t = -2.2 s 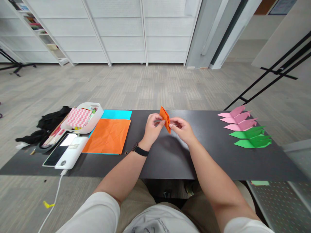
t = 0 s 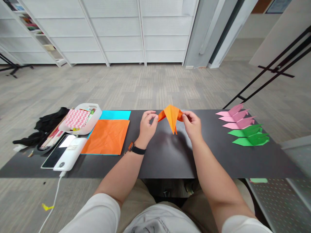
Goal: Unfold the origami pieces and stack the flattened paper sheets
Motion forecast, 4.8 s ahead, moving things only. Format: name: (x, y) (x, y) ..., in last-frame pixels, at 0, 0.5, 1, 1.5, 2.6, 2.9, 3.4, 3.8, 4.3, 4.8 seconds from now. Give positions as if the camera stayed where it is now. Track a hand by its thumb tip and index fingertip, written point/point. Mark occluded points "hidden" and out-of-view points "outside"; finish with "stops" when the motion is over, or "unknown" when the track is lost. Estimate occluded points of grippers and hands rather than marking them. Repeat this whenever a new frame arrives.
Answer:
orange origami paper: (172, 116) (173, 119) (170, 121) (168, 123) (169, 124) (175, 115) (169, 140) (170, 143) (171, 148) (169, 151)
left hand: (158, 117)/(159, 120) (155, 117)/(155, 114) (166, 125)/(163, 119) (154, 115)/(154, 117) (156, 116)/(154, 120) (155, 112)/(155, 112) (150, 141)/(158, 140) (169, 147)/(170, 131) (162, 146)/(162, 133) (157, 130)/(162, 125)
right hand: (182, 115)/(180, 115) (187, 115)/(186, 113) (179, 118)/(178, 115) (181, 119)/(182, 112) (184, 120)/(184, 121) (191, 113)/(190, 111) (188, 145)/(181, 145) (191, 149)/(181, 148) (190, 143)/(186, 136) (180, 132)/(177, 132)

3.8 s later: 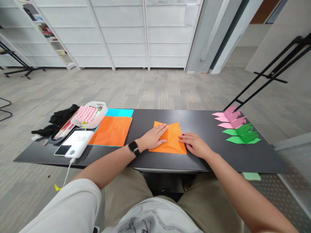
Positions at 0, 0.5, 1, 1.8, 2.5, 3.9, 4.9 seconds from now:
orange origami paper: (169, 138) (169, 142) (167, 145) (164, 126) (164, 124) (170, 120) (166, 130)
left hand: (167, 141)/(169, 127) (161, 140)/(161, 129) (157, 126)/(162, 122) (155, 112)/(154, 115) (153, 113)/(153, 114) (156, 114)/(155, 112) (168, 134)/(166, 123)
right hand: (187, 144)/(178, 142) (186, 138)/(183, 132) (178, 128)/(175, 129) (176, 118)/(179, 114) (180, 115)/(183, 113) (183, 115)/(185, 113) (169, 132)/(171, 122)

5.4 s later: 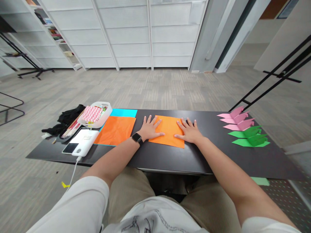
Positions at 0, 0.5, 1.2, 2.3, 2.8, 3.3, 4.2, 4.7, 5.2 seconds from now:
orange origami paper: (168, 131) (169, 131) (164, 131) (120, 128) (116, 134) (117, 132) stops
left hand: (164, 135)/(162, 121) (171, 148)/(171, 137) (168, 145)/(163, 143) (103, 127)/(103, 129) (115, 140)/(114, 136) (127, 138)/(124, 130) (126, 135)/(123, 129) (123, 134)/(121, 128) (154, 127)/(158, 125)
right hand: (175, 135)/(178, 122) (179, 131)/(183, 121) (207, 114)/(203, 113) (207, 116)/(203, 115) (207, 116)/(203, 115) (206, 116)/(203, 115) (206, 115)/(203, 115) (206, 116)/(203, 115) (210, 120)/(208, 118)

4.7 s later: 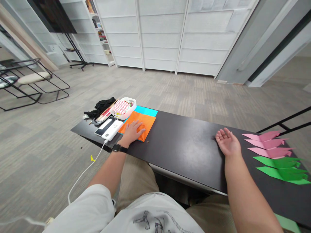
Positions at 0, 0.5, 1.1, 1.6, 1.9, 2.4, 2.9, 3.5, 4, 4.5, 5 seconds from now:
green origami crane: (284, 175) (284, 175) (283, 176) (214, 158) (182, 127) (185, 128) (187, 130) (187, 131) (190, 130) (189, 128) (191, 131)
left hand: (143, 130)/(142, 124) (174, 131)/(177, 129) (189, 132)/(192, 132) (191, 129)/(192, 130) (180, 120)/(181, 122) (187, 124)/(185, 123) (190, 126)/(187, 125) (191, 127)/(188, 126) (191, 128)/(189, 127) (190, 125)/(187, 124) (191, 128)/(189, 126)
right hand: (229, 132)/(226, 130) (234, 138)/(233, 135) (297, 177)/outside (228, 156)/(228, 156) (187, 123)/(187, 125) (195, 121)/(194, 119) (197, 123)/(197, 121) (195, 125)/(197, 122) (200, 121)/(200, 122) (197, 122)/(198, 121) (201, 120)/(200, 120)

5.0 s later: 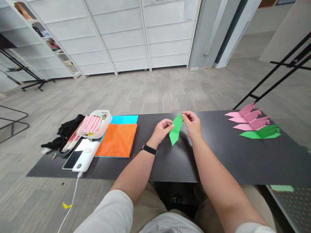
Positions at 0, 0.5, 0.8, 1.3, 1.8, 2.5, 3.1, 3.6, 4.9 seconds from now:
green origami crane: (176, 128) (175, 128) (173, 125) (170, 120) (169, 117) (172, 114) (168, 115) (168, 118) (178, 124)
left hand: (175, 126)/(173, 124) (174, 125)/(173, 123) (173, 123)/(171, 123) (167, 120)/(165, 119) (169, 121)/(165, 120) (171, 123)/(168, 119) (172, 124)/(168, 121) (169, 122)/(168, 120) (170, 125)/(175, 123)
right hand: (182, 114)/(182, 114) (180, 116)/(181, 117) (178, 118)/(179, 113) (171, 122)/(172, 122) (172, 121)/(172, 121) (174, 119)/(174, 118) (171, 123)/(171, 121) (173, 122)/(171, 122) (178, 118)/(177, 117)

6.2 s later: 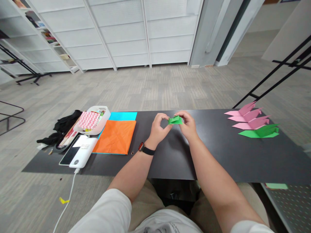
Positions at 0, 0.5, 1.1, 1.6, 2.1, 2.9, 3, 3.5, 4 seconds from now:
green origami crane: (175, 120) (170, 116) (173, 117) (172, 119) (173, 119) (170, 115) stops
left hand: (172, 123)/(168, 120) (169, 120)/(165, 123) (168, 121)/(168, 121) (169, 121)/(168, 121) (169, 122)/(169, 122) (167, 119)/(162, 116) (168, 119)/(163, 119) (169, 121)/(166, 122) (171, 122)/(169, 121)

